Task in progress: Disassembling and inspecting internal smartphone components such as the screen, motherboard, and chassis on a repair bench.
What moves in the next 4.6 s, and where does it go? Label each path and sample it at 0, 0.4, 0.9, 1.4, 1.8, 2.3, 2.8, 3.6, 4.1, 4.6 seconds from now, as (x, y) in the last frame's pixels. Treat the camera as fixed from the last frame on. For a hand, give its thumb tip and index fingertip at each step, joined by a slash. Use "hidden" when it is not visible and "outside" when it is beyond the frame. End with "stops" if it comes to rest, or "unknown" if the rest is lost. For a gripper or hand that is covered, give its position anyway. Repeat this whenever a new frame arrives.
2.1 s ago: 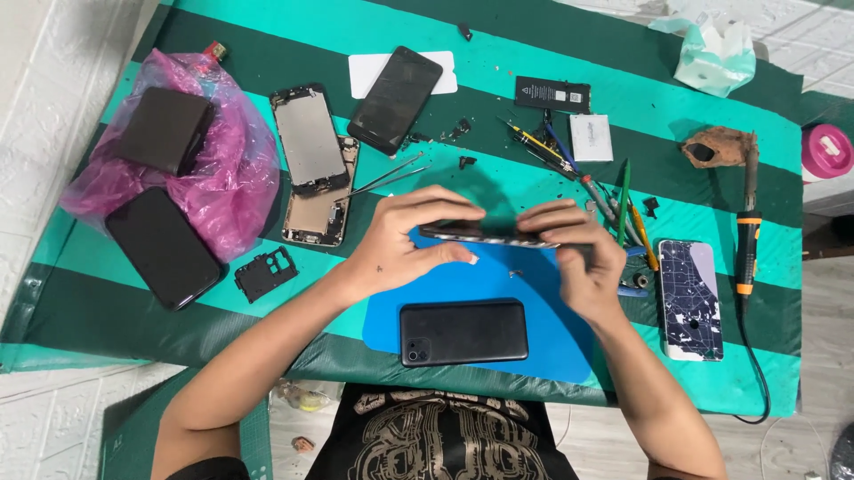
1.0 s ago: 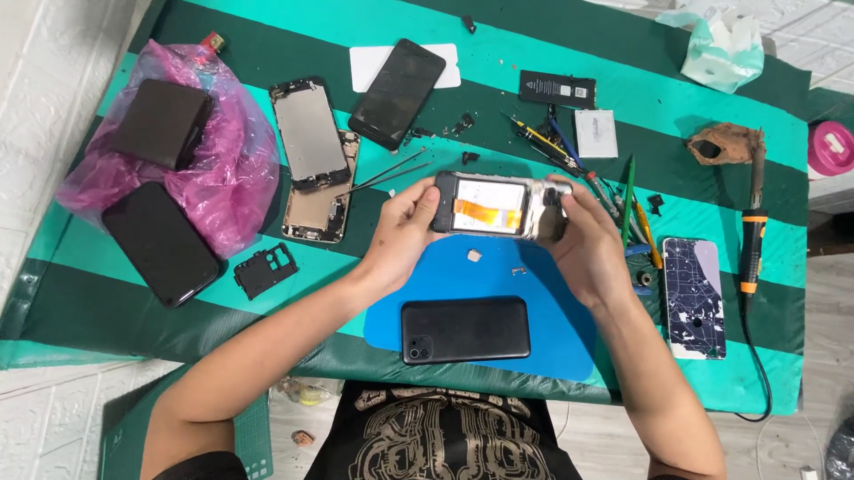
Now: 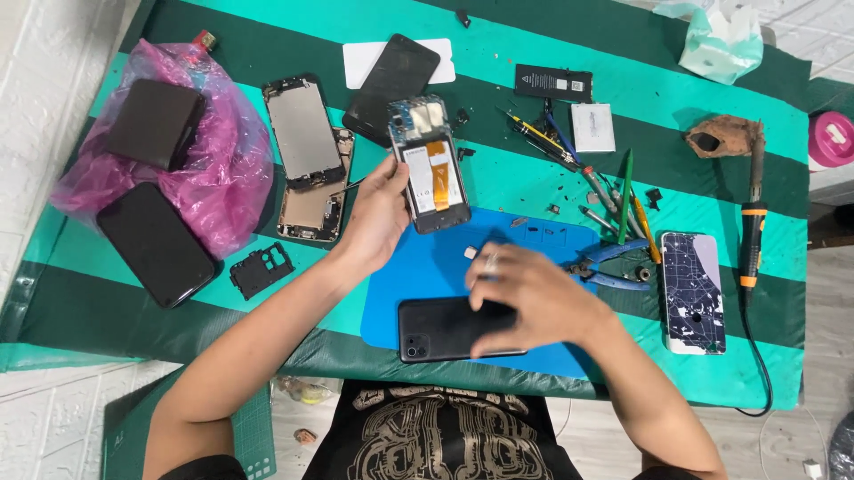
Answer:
smartphone body with white battery and orange flex cable: (428, 164) (430, 158) (469, 219) (490, 225) (488, 225) (468, 192) (459, 181) (467, 176) (470, 170) (476, 185)
black phone back cover: (460, 329) (459, 324) (511, 214) (493, 222) (491, 222) (468, 189) (459, 180) (467, 175) (470, 169) (456, 188)
left hand: (406, 157)/(416, 140) (373, 143)/(412, 142) (448, 216)/(468, 217) (481, 245)/(489, 223) (472, 243)/(486, 217) (446, 210)/(448, 171) (436, 197)/(431, 157) (477, 257)/(427, 141) (478, 251)/(429, 135) (467, 238)/(424, 150)
right hand: (462, 361)/(475, 313) (487, 361)/(457, 293) (492, 239)/(528, 204) (476, 249)/(510, 219) (474, 249)/(506, 220) (526, 233)/(525, 196) (519, 226)/(505, 215) (513, 225)/(503, 213) (512, 226)/(509, 210) (495, 255)/(505, 236)

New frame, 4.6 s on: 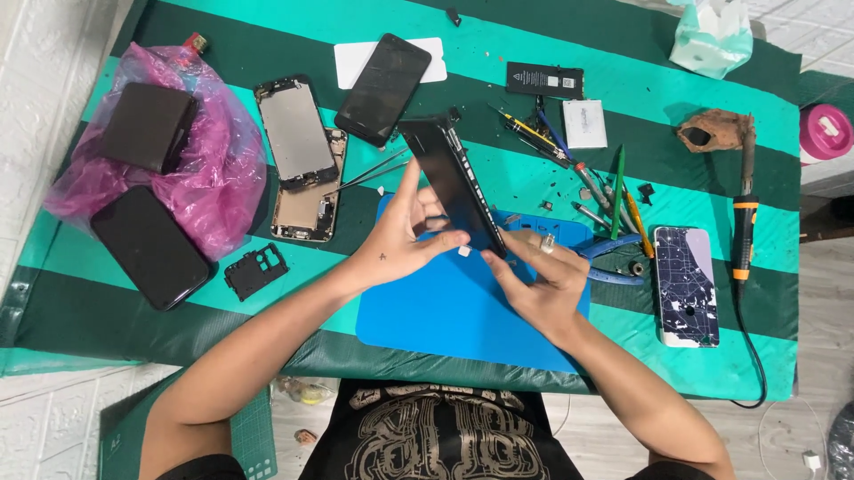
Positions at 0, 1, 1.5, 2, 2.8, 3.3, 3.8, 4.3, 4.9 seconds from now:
smartphone body with white battery and orange flex cable: (467, 184) (485, 228) (480, 235) (481, 242) (487, 249) (495, 222) (490, 245) (488, 246) (485, 259)
black phone back cover: (448, 187) (485, 232) (480, 240) (481, 244) (487, 250) (495, 225) (490, 246) (488, 249) (485, 263)
left hand: (460, 237)/(416, 150) (447, 211)/(461, 189) (445, 226)/(459, 213) (467, 245)/(481, 229) (471, 253)/(479, 242) (436, 205)/(449, 202) (475, 245)/(465, 238) (474, 247)/(465, 243) (488, 267)/(478, 263)
right hand: (488, 252)/(497, 234) (508, 234)/(505, 219) (506, 234)/(495, 228) (493, 247)/(490, 234) (503, 250)/(504, 241) (519, 240)/(527, 219) (507, 259)/(513, 248) (506, 259)/(514, 251) (488, 263)/(494, 263)

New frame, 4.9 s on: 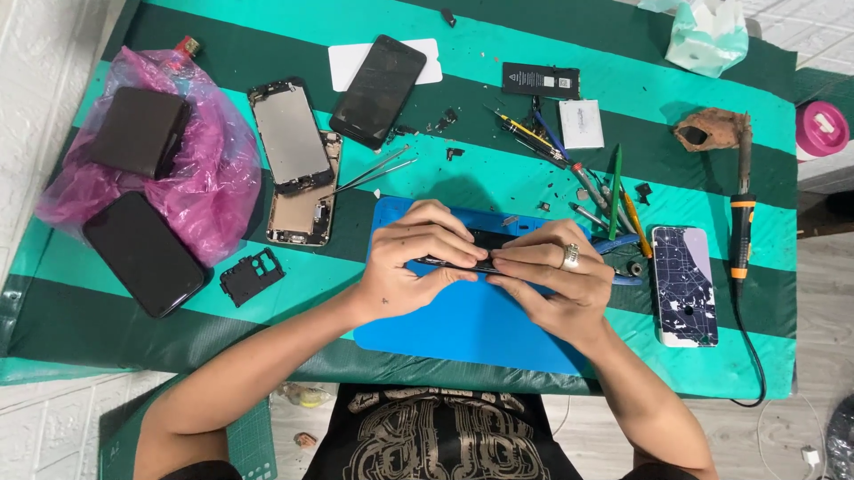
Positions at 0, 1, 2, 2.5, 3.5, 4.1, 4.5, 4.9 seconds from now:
smartphone body with white battery and orange flex cable: (483, 264) (475, 248) (493, 247) (483, 230) (474, 253) (484, 252) (448, 202) (279, 22)
black phone back cover: (483, 268) (480, 246) (495, 241) (482, 219) (477, 228) hidden hidden hidden
left hand: (487, 272)/(477, 268) (468, 258)/(483, 236) (448, 235)/(479, 230) (414, 196)/(450, 201) (460, 227)/(467, 219) (467, 283)/(485, 243) (434, 231)/(442, 189) (298, 42)/(269, 18)
right hand: (486, 268)/(493, 268) (506, 257)/(513, 246) (504, 253)/(509, 242) (513, 240)/(513, 213) (504, 234)/(497, 222) (507, 224)/(503, 215) (532, 214)/(528, 182) (565, 208)/(538, 204)

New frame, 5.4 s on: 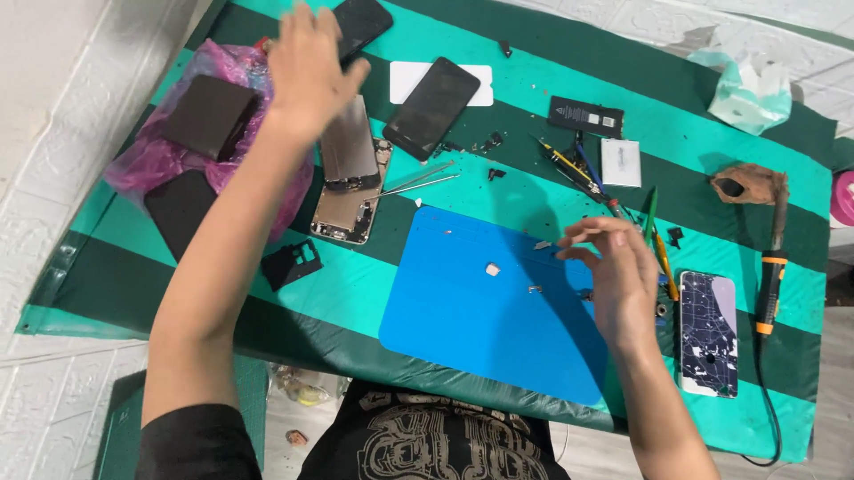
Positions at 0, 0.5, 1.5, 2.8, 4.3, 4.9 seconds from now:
black smartphone with smudged screen: (431, 108) (442, 99) (477, 153) (517, 236) (537, 239) (500, 236)
left hand: (365, 61)/(330, 38) (444, 142)/(418, 88) (474, 153)/(502, 159) (497, 290)/(503, 199) (510, 274)/(491, 178) (461, 219)/(458, 203)
right hand: (615, 234)/(584, 228) (691, 251)/(668, 249) (592, 249)/(588, 247) (495, 307)/(519, 234) (554, 256)/(548, 234) (532, 268)/(547, 258)

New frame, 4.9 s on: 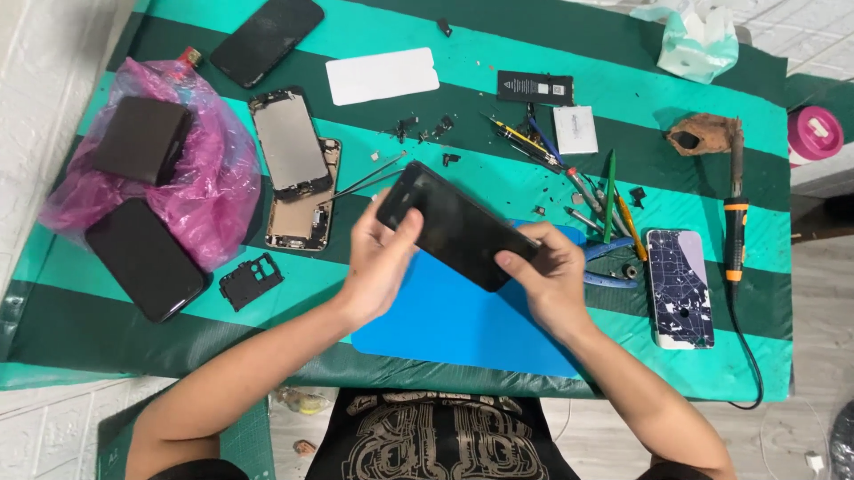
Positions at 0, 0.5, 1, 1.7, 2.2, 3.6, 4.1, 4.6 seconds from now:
black smartphone with smudged screen: (456, 227) (408, 199) (421, 220) (436, 224) (437, 219) (421, 216) (415, 222) (414, 224)
green plastic pry tool: (610, 196) (610, 196) (610, 196) (617, 169) (560, 206) (525, 262) (540, 249) (523, 274)
left hand: (415, 215)/(412, 199) (420, 207)/(402, 168) (432, 226)/(409, 189) (443, 247)/(419, 180) (445, 259)/(422, 184) (377, 209)/(442, 192) (363, 208)/(447, 194) (359, 214)/(446, 191)
right hand: (495, 254)/(508, 242) (556, 201)/(553, 200) (642, 197)/(627, 185) (622, 206)/(630, 171) (517, 238)/(519, 224) (482, 253)/(481, 264) (475, 257)/(488, 261) (475, 260)/(480, 272)

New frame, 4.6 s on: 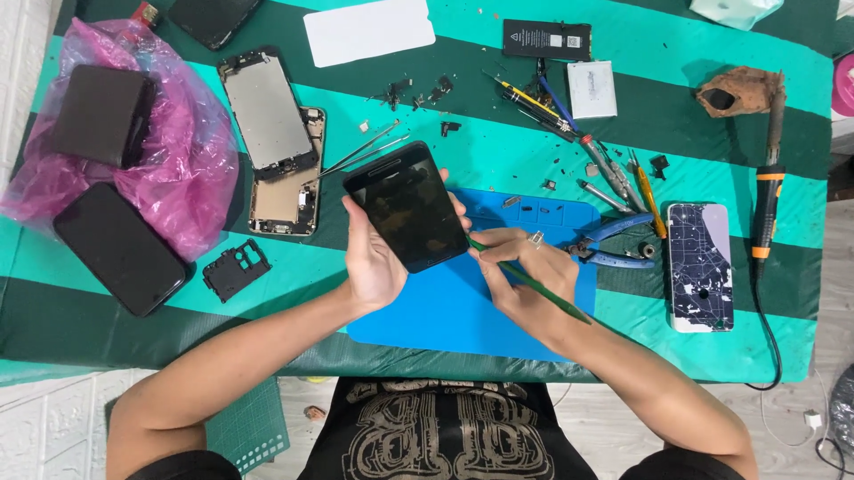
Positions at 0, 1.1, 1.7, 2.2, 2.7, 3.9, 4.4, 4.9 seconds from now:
black smartphone with smudged screen: (407, 207) (407, 207) (434, 218) (458, 244) (461, 283) (455, 297) (456, 297) (463, 292)
green plastic pry tool: (531, 283) (510, 298) (586, 265) (605, 286) (593, 249) (514, 254) (512, 255) (489, 257)
left hand: (343, 197)/(442, 168) (353, 194)/(446, 177) (398, 185)/(471, 188) (437, 287)/(457, 253) (444, 284)/(453, 255) (443, 327)/(447, 268) (445, 326)/(447, 269) (450, 320)/(458, 261)
right hand: (476, 247)/(481, 260) (475, 255)/(464, 253) (517, 224)/(529, 236) (533, 243)/(544, 260) (511, 255)/(518, 248) (483, 265)/(477, 243) (479, 266)/(480, 256) (471, 261)/(463, 254)

